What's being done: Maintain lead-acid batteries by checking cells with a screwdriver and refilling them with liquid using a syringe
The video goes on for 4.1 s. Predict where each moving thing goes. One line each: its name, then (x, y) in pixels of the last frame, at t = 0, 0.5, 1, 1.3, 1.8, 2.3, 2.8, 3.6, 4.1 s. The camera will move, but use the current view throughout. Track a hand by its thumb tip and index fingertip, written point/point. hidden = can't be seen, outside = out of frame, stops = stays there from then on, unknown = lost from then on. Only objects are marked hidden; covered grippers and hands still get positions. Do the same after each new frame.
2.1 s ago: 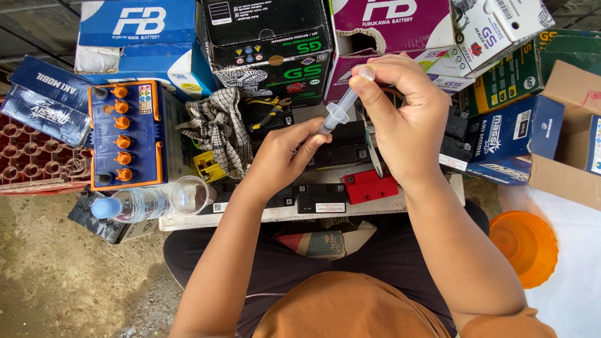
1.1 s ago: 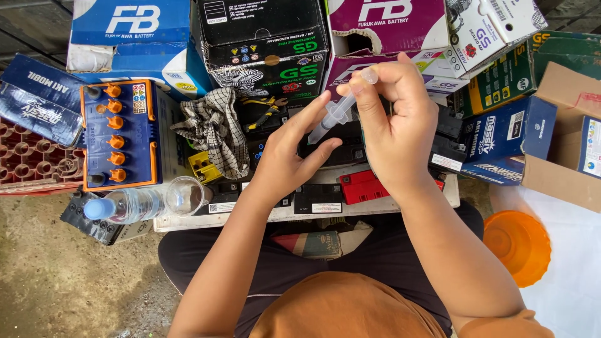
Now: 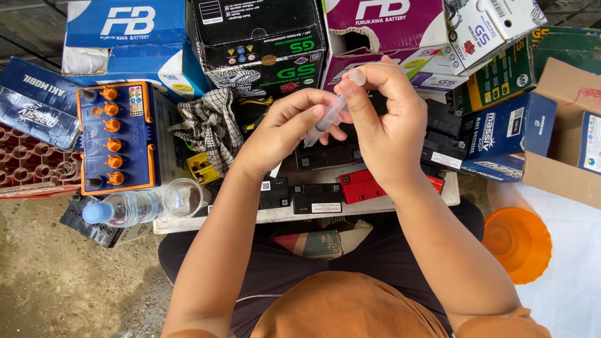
left hand: (320, 110)/(339, 108) (317, 110)/(340, 106) (317, 107)/(337, 116) (314, 110)/(334, 119) stops
right hand: (343, 85)/(351, 82) (342, 85)/(347, 81) (343, 81)/(345, 77) (339, 80)/(342, 79) (341, 80)/(342, 80) (342, 80)/(345, 78) (342, 77)/(345, 77) (344, 72)/(346, 73) (347, 71)/(347, 71)

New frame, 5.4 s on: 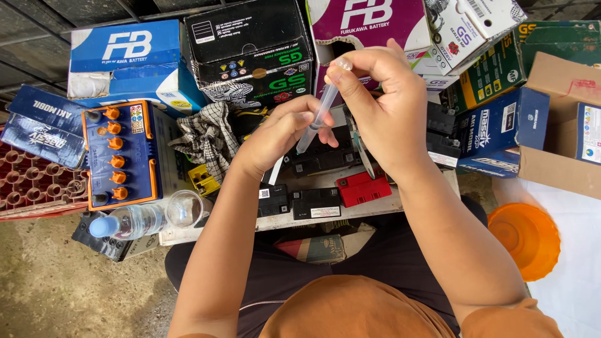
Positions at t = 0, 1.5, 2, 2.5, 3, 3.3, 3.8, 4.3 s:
clear plastic syringe with needle: (317, 117) (489, 238) (524, 259) (513, 264) (511, 261) (513, 260) (516, 260) (519, 260)
left hand: (308, 117)/(328, 122) (469, 247)/(502, 233) (513, 240)/(522, 242) (485, 265)/(498, 253) (494, 264)/(505, 252) (497, 264)/(508, 253) (530, 267)/(523, 252) (527, 264)/(524, 251)
right hand: (331, 72)/(334, 72) (475, 280)/(498, 232) (467, 253)/(516, 253) (461, 258)/(506, 261) (468, 254)/(504, 255) stops

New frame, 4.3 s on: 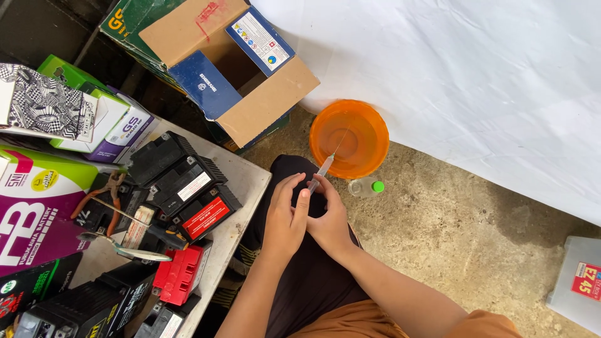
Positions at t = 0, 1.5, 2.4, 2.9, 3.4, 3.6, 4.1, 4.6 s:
left hand: (306, 193)/(304, 176) (296, 213)/(288, 188) (297, 215)/(290, 190) stops

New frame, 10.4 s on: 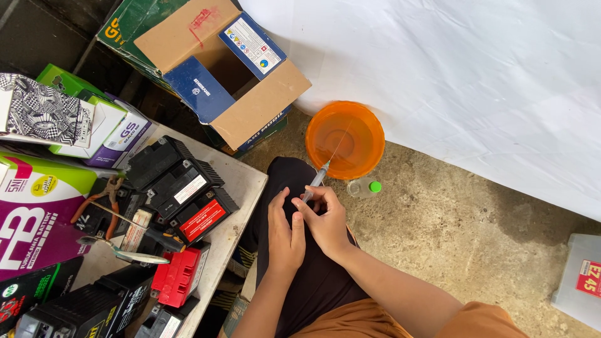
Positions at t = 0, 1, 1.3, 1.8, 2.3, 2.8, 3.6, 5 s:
clear plastic syringe with needle: (316, 181) (306, 180) (292, 193) (209, 260) outside outside outside outside
left hand: (297, 215)/(288, 192) (295, 219)/(283, 195) (279, 239)/(265, 213) (202, 326)/(177, 310) outside outside outside outside
right hand: (292, 201)/(305, 189) (293, 202)/(300, 190) (293, 214)/(290, 207) (233, 279)/(216, 274) outside outside outside outside

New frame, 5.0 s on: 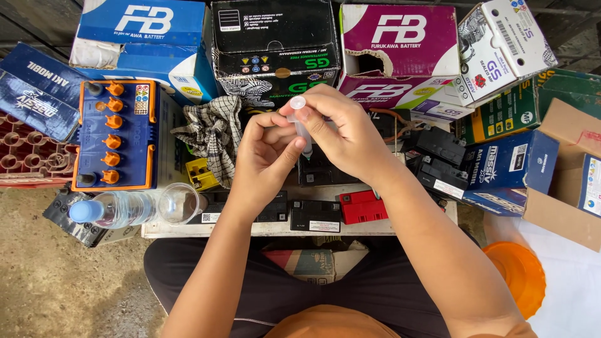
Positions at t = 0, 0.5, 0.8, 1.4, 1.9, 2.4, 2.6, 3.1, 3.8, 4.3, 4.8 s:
clear plastic syringe with needle: (302, 130) (308, 138) (303, 137) (299, 127) (309, 117) (311, 116) (311, 115) (309, 115) (314, 113) stops
left hand: (300, 141)/(288, 124) (307, 147)/(296, 110) (302, 146)/(294, 104) (294, 140)/(297, 119) (308, 129)/(314, 108) (309, 127)/(316, 106) (310, 123)/(319, 102) (310, 122)/(317, 100) (311, 122)/(319, 103) (312, 126)/(321, 109) (313, 127)/(322, 109)
right hand: (301, 110)/(284, 112) (307, 123)/(293, 120) (302, 121)/(291, 118) (294, 104)/(281, 105) (312, 88)/(298, 87) (305, 102)/(301, 70) (306, 103)/(306, 67) (306, 99)/(306, 73) (315, 88)/(305, 81) (316, 89)/(308, 81) (318, 88)/(311, 79)

